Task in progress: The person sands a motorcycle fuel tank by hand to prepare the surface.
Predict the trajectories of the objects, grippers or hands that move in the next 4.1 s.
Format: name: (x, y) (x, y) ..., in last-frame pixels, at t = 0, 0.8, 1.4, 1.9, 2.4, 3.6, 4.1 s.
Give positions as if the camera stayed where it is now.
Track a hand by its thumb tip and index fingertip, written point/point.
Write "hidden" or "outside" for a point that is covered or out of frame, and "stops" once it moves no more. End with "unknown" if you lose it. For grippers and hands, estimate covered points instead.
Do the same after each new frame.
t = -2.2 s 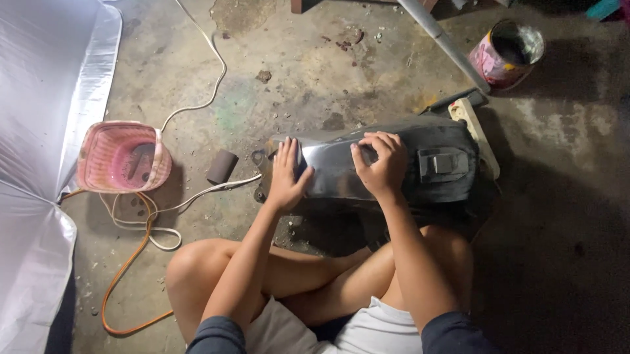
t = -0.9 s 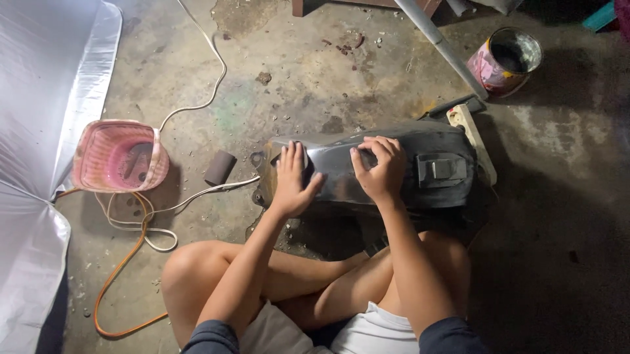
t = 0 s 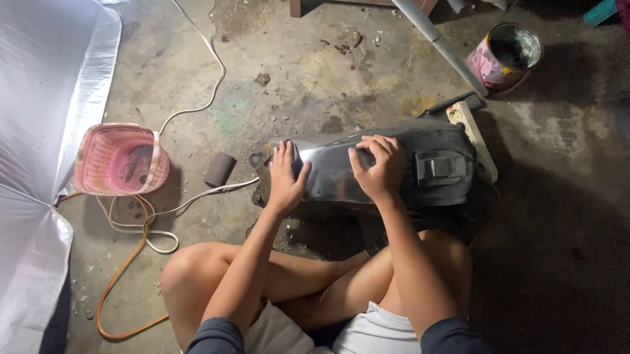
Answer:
small dark piece of sandpaper: (290, 162) (294, 170) (292, 168) (292, 166) (288, 153) (290, 193) (293, 185)
left hand: (311, 163)/(290, 141) (319, 176)/(293, 147) (317, 172)/(288, 147) (317, 168)/(290, 143) (305, 153)/(290, 132) (317, 204)/(284, 172) (316, 183)/(280, 165)

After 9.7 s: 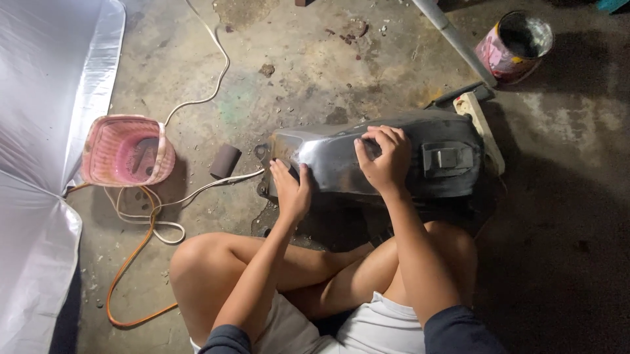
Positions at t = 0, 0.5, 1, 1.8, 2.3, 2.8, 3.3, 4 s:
small dark piece of sandpaper: (289, 175) (298, 186) (296, 180) (297, 180) (295, 177) (303, 184) (296, 177) (301, 182)
left hand: (304, 165)/(277, 160) (319, 178)/(289, 169) (316, 172)/(285, 163) (317, 173)/(288, 164) (317, 167)/(284, 162) (327, 182)/(293, 167) (319, 172)/(285, 160) (326, 179)/(291, 165)

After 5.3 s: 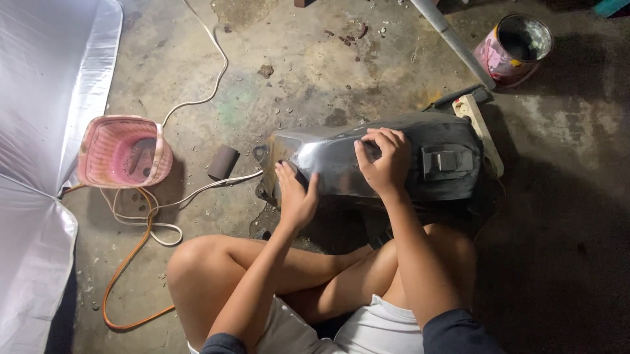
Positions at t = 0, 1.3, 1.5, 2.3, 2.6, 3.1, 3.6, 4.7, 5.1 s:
small dark piece of sandpaper: (294, 178) (300, 185) (301, 188) (290, 180) (291, 182) (298, 190) (291, 180) (301, 179) (303, 179)
left hand: (318, 172)/(284, 161) (325, 181)/(289, 168) (324, 182)/(290, 172) (313, 171)/(280, 167) (314, 173)/(280, 168) (323, 183)/(288, 174) (315, 170)/(279, 166) (331, 182)/(290, 162) (334, 189)/(293, 163)

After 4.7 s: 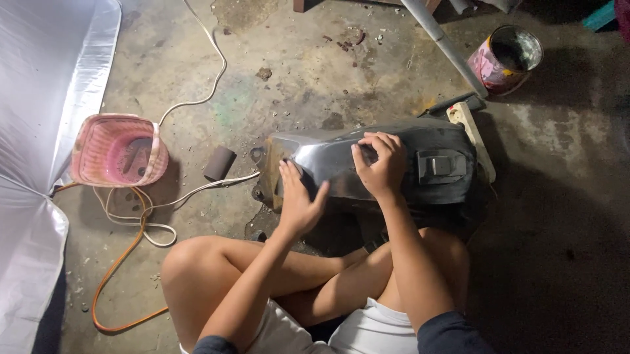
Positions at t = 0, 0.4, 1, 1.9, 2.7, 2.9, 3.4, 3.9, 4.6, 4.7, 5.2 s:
left hand: (330, 183)/(290, 162) (334, 189)/(292, 164) (325, 177)/(284, 162) (320, 174)/(282, 162) (318, 172)/(282, 162) (326, 183)/(289, 169) (320, 175)/(281, 167) (329, 189)/(289, 173) (325, 183)/(288, 171) (316, 175)/(280, 166) (322, 180)/(285, 170)

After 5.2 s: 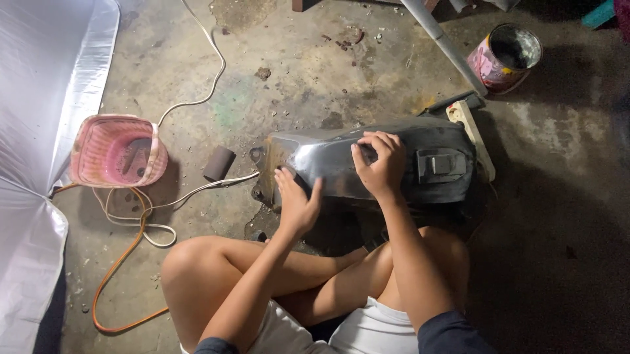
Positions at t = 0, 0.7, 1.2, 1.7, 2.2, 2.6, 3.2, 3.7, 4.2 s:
small dark piece of sandpaper: (294, 183) (290, 178) (299, 185) (295, 180) (285, 165) (294, 160) (288, 158) (300, 164) (284, 160)
left hand: (322, 179)/(284, 170) (317, 173)/(280, 165) (327, 182)/(289, 170) (323, 179)/(285, 165) (307, 160)/(276, 150) (315, 168)/(291, 141) (309, 160)/(284, 141) (324, 174)/(298, 143) (303, 161)/(281, 141)

